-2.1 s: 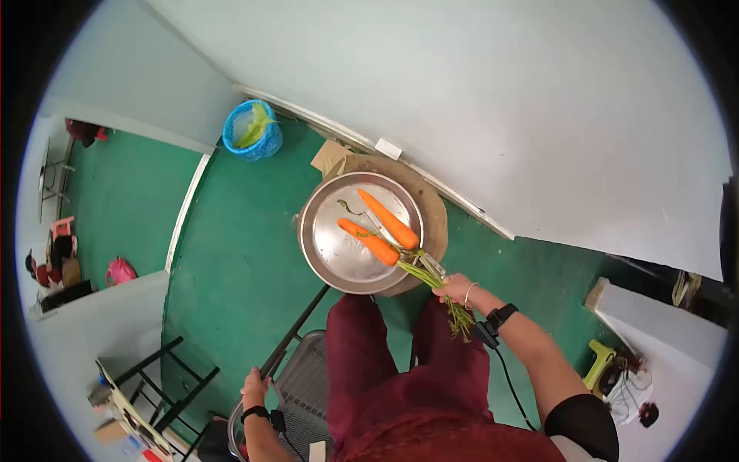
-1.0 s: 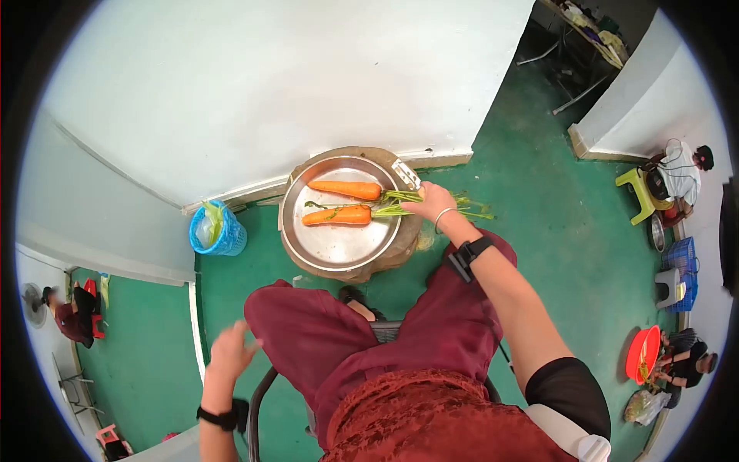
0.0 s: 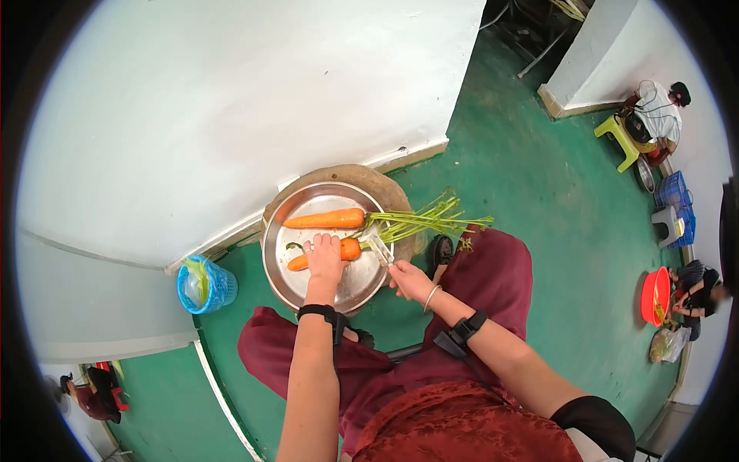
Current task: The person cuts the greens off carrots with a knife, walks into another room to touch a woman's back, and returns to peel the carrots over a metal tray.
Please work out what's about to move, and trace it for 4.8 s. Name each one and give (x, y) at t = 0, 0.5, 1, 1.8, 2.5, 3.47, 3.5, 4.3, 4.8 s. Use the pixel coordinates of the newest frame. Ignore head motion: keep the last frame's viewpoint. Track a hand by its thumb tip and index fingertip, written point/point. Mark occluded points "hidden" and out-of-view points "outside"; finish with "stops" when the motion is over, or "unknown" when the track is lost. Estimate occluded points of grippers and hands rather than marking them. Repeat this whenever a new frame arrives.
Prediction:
peeler knife with wooden handle: (382, 251) (365, 250) (360, 260) (360, 260) (357, 253) (355, 249) (355, 249) (353, 240) (350, 240)
bunch of carrot greens: (413, 224) (401, 219) (393, 209) (392, 209) (390, 209) (390, 209) (390, 209) (390, 203) (392, 200)
right hand: (389, 266)/(390, 274) (375, 264)/(382, 272) (361, 270)/(370, 271) (360, 269)/(371, 270) (358, 267)/(369, 267) (363, 265)/(368, 261) (364, 265)/(368, 261) (363, 259)/(366, 254) (362, 258)/(365, 250)

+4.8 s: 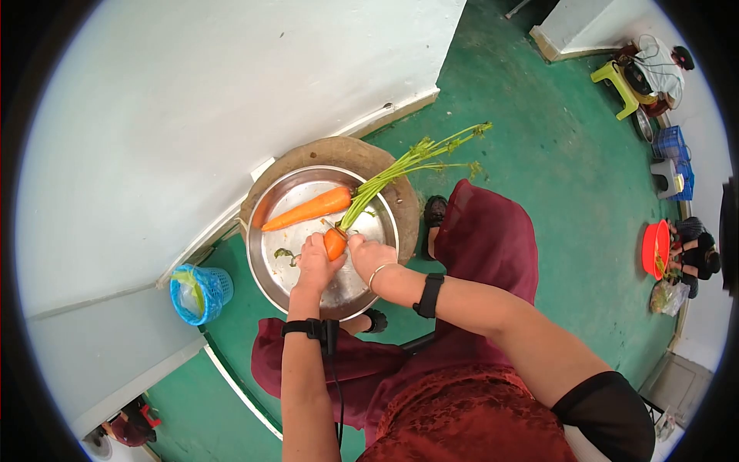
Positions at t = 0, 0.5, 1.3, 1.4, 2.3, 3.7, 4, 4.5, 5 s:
orange carrot: (329, 252) (329, 253) (328, 253) (330, 253) (323, 264) (299, 291) stops
peeler knife with wooden handle: (343, 233) (343, 230) (339, 226) (339, 229) hidden (167, 327) (139, 302) (248, 303) (211, 324)
bunch of carrot greens: (387, 180) (387, 168) (385, 169) (389, 166) (389, 158) (231, 289) (183, 280) (182, 315) (182, 315)
left hand: (343, 259)/(324, 240) (346, 258)/(325, 240) (344, 257)/(326, 241) (345, 260)/(327, 241) (338, 285)/(314, 253) (215, 310)/(223, 305) (156, 312)/(166, 308) (206, 331)/(206, 327) (232, 369)/(219, 370)
right hand: (360, 253)/(362, 242) (362, 244)/(363, 237) (364, 239)/(366, 229) (365, 236)/(368, 227) (362, 204)/(353, 203) (192, 340)/(189, 324) (161, 322)/(159, 306) (269, 317)/(266, 310) (229, 337)/(226, 329)

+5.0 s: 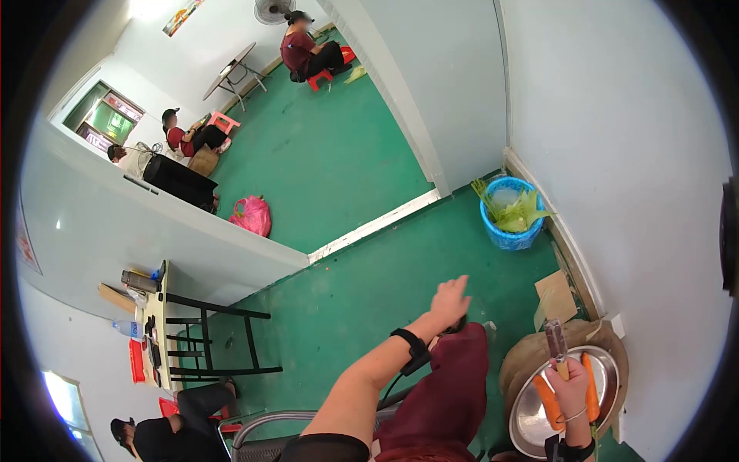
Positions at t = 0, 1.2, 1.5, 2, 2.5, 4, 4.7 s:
peeler knife with wooden handle: (558, 348) (400, 158) (329, 109) (290, 88) (207, 93) (199, 106) (194, 113)
left hand: (468, 298)/(464, 276) (211, 181)/(203, 183) (168, 175)/(161, 170) (191, 156)/(189, 160) (204, 147)/(201, 155) (155, 141)/(150, 140) (151, 144)/(149, 148)
right hand: (547, 373)/(551, 365) (402, 176)/(411, 184) (327, 116)/(344, 123) (292, 86)/(302, 88) (207, 98)/(210, 99) (198, 109)/(200, 108) (195, 113)/(197, 112)

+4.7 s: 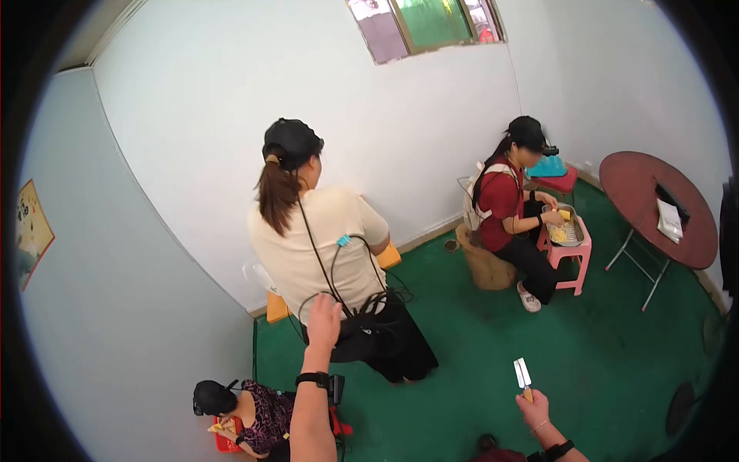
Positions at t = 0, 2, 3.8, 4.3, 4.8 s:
peeler knife with wooden handle: (523, 379) outside hidden hidden hidden
right hand: (518, 398)/(523, 401) outside unknown

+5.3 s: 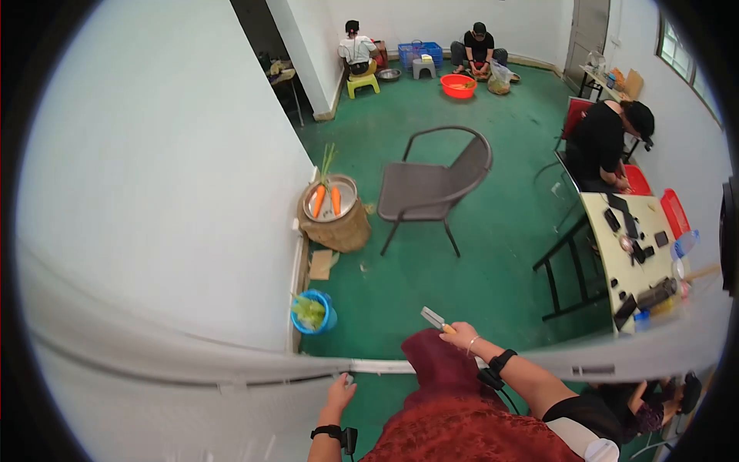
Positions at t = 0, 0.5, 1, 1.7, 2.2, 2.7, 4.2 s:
peeler knife with wooden handle: (438, 320) (404, 189) (377, 174) (327, 162) (326, 177) (329, 183) (325, 188)
left hand: (356, 385)/(344, 374) (288, 137)/(282, 125) (297, 250)/(294, 249) (308, 201)/(303, 207) (323, 191)/(312, 192) (329, 197)/(320, 198) (329, 199)/(320, 199)
right hand: (440, 336)/(451, 338) (403, 199)/(410, 204) (375, 179)/(381, 185) (329, 161)/(336, 163) (328, 176)/(333, 176) (331, 182)/(335, 183) (330, 189)/(333, 188)

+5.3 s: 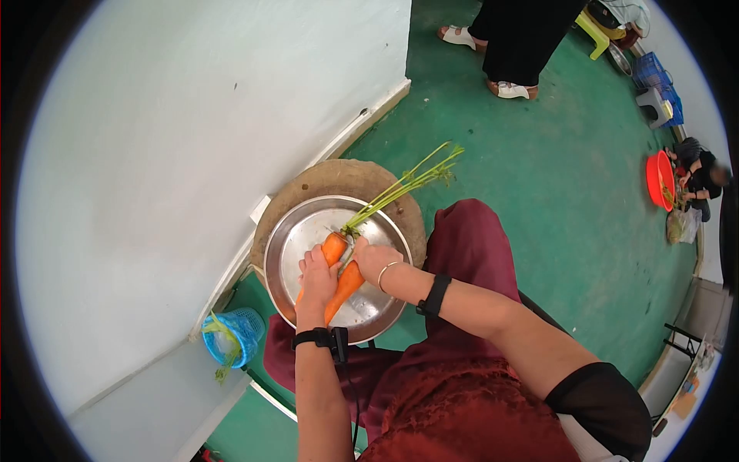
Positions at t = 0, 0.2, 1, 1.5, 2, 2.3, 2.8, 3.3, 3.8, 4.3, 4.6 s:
orange carrot: (324, 258) (325, 257) (327, 256) (327, 257) (325, 256) (325, 259) (319, 259) (321, 262) (322, 265) (295, 259) (305, 269)
peeler knife with wooden handle: (349, 237) (344, 235) (335, 231) (339, 227) (345, 224) (329, 231) (330, 203) (327, 205) (326, 205) (321, 187) (318, 148)
bunch of carrot greens: (401, 191) (401, 189) (402, 185) (400, 179) (405, 192) (401, 187) (391, 191) (382, 191) (378, 190) (371, 186) (358, 177)
right hand: (357, 256)/(367, 253) (351, 250)/(361, 248) (348, 253)/(355, 245) (347, 237)/(356, 252) (362, 247)/(368, 235) (345, 235)/(345, 222) (345, 233)/(352, 219) (346, 235)/(350, 222) (346, 238)/(349, 223) (341, 223)/(346, 208) (337, 202)/(344, 183)

